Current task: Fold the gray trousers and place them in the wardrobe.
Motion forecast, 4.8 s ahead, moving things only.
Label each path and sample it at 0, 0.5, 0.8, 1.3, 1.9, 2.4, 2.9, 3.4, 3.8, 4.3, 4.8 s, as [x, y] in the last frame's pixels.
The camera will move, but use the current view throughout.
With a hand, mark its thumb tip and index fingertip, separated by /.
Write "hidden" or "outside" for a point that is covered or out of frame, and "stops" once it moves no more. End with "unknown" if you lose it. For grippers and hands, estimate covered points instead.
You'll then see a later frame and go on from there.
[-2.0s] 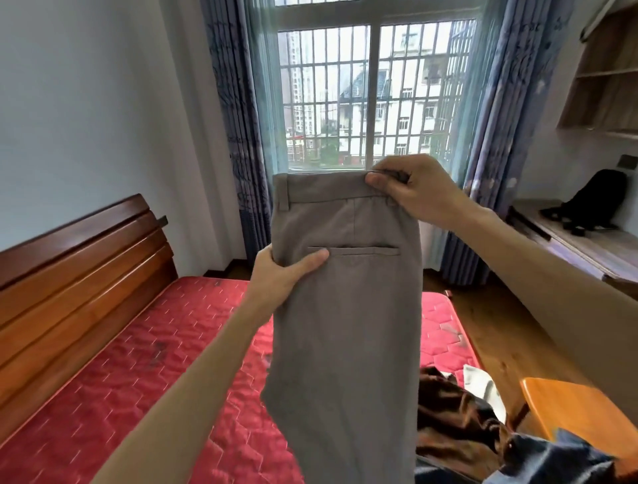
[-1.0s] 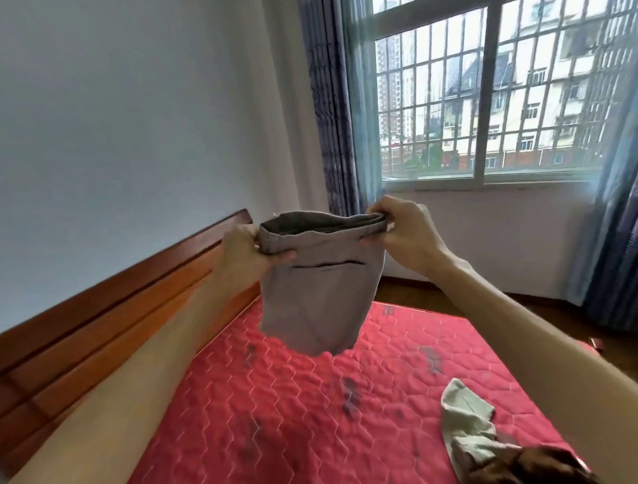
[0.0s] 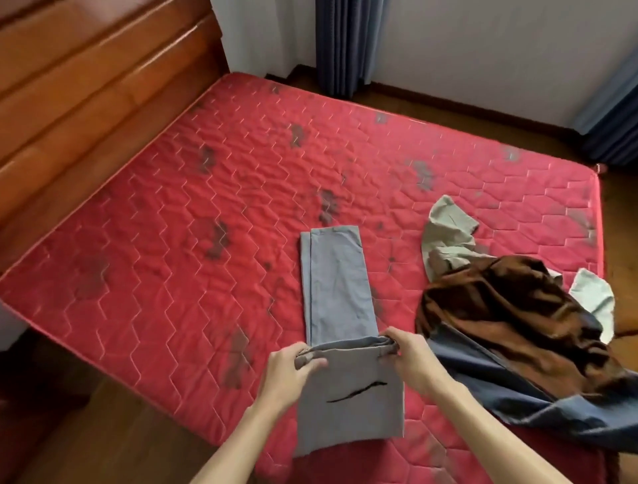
light gray trousers: [344, 349] [340, 336] [340, 330] [343, 336] [339, 389] [343, 327] [340, 317] [337, 321] [317, 361] [310, 361] [326, 341]
dark gray trousers: [518, 399] [518, 399] [518, 399] [518, 399] [518, 399] [518, 399] [518, 399] [518, 399] [518, 399] [518, 399] [613, 436]
left hand: [327, 361]/[310, 368] [326, 349]/[308, 330] [328, 379]/[309, 355] [321, 428]/[300, 393] [296, 461]/[298, 447] [284, 293]/[289, 287] [335, 345]/[327, 323] [327, 355]/[325, 333] [304, 410]/[301, 382] [357, 392]/[354, 369] [477, 354]/[472, 337]
right hand: [389, 360]/[383, 353] [356, 365]/[362, 337] [362, 386]/[377, 361] [378, 441]/[393, 425] [398, 463]/[389, 423] [384, 297]/[389, 286] [358, 357]/[360, 333] [353, 366]/[356, 341] [342, 415]/[338, 386] [431, 412]/[427, 389] [508, 409]/[515, 398]

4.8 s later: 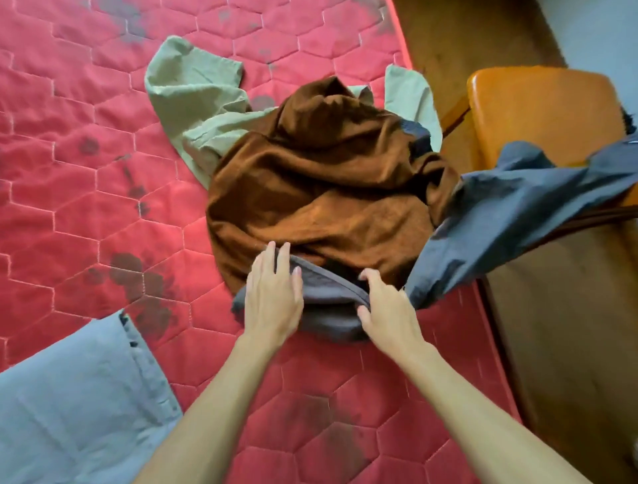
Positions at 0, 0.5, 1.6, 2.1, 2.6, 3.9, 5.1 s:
dark gray trousers: [469, 234] [510, 250] [506, 303] outside hidden hidden hidden
left hand: [295, 269]/[282, 247] [329, 263]/[321, 231] [471, 262]/[435, 292] outside/[506, 465] unknown
right hand: [362, 308]/[365, 287] [398, 425]/[402, 410] [629, 445]/[566, 375] unknown

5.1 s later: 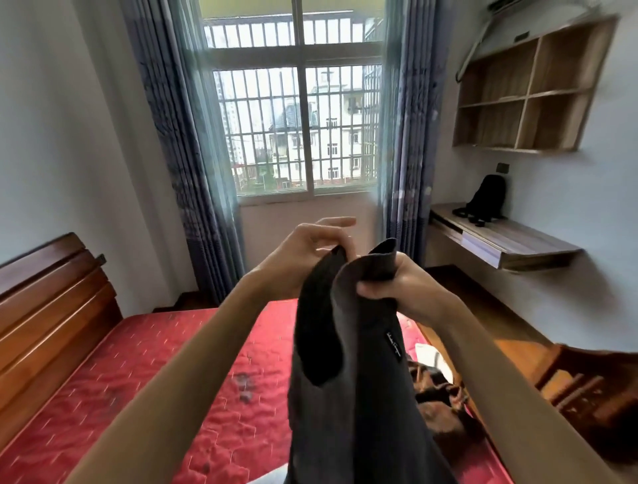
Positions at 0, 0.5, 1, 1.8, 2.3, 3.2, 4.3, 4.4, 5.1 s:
dark gray trousers: [354, 374] [359, 329] [392, 310] [367, 261] [409, 246] [341, 281] [336, 263] [358, 296] outside
left hand: [359, 273]/[357, 265] [278, 182]/[325, 209] [355, 185]/[357, 175] [349, 238]/[342, 220] [328, 303]/[328, 282] [319, 221]/[316, 209] [322, 243]/[300, 238] [342, 283]/[322, 278] outside
right hand: [349, 297]/[347, 282] [387, 216]/[388, 206] [416, 190]/[425, 160] [356, 117]/[391, 149] [373, 122]/[401, 142] [356, 219]/[353, 214] [359, 230]/[366, 219] [381, 269]/[388, 257] outside

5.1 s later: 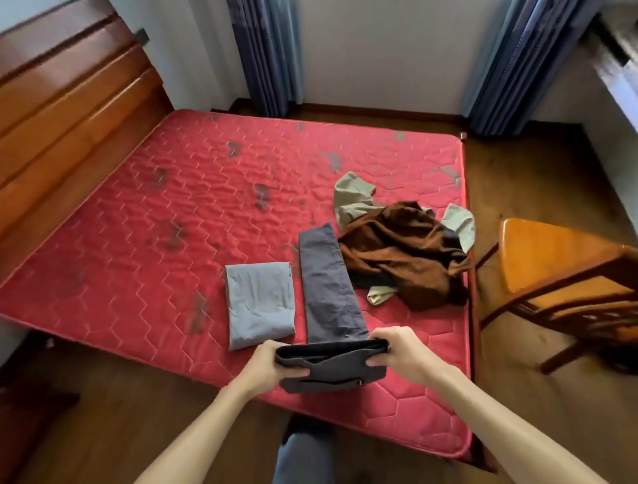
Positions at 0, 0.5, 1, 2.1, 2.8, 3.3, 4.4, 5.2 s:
dark gray trousers: [331, 324] [324, 303] [328, 307] [333, 320] [327, 275] [321, 264] [269, 272] [266, 308]
left hand: [307, 377]/[308, 363] [308, 302]/[306, 306] [313, 329]/[304, 314] [319, 390]/[301, 384] [286, 269]/[298, 272] [301, 252]/[288, 255] [252, 275]/[251, 276] [247, 294]/[231, 288]
right hand: [371, 365]/[372, 351] [353, 305]/[350, 296] [353, 343]/[349, 323] [368, 383]/[384, 366] [365, 261]/[359, 267] [338, 259]/[348, 255] [283, 281]/[285, 277] [275, 291]/[279, 275]

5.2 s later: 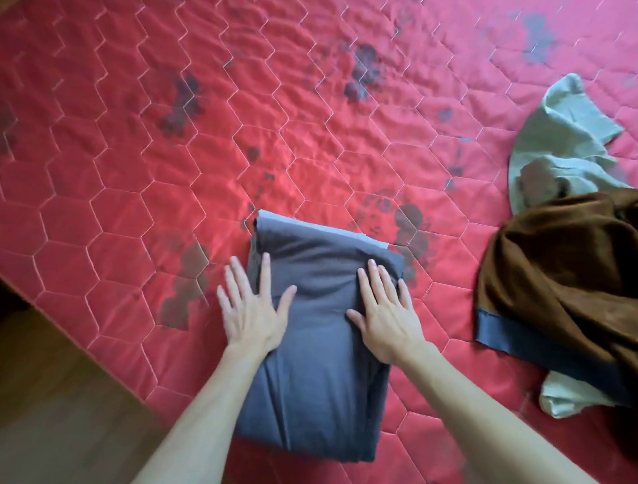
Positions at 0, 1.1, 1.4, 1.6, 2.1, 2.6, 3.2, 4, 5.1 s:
light gray trousers: [314, 228] outside hidden hidden hidden hidden hidden hidden hidden
dark gray trousers: [319, 334] [350, 460] hidden hidden hidden hidden hidden hidden hidden
left hand: [288, 289]/[259, 261] [271, 436]/[250, 419] unknown
right hand: [349, 306]/[363, 268] [416, 467]/[393, 418] unknown

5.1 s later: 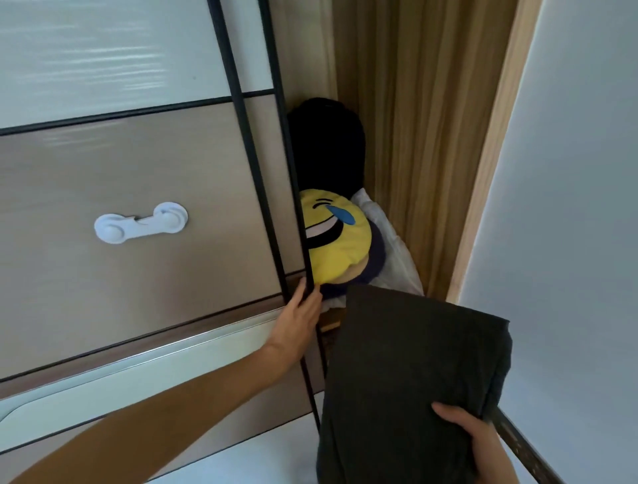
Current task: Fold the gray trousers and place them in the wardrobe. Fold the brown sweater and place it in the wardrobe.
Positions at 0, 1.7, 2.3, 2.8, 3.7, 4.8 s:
dark gray trousers: [411, 387] hidden [120, 329] [143, 292] [154, 298] [91, 337]

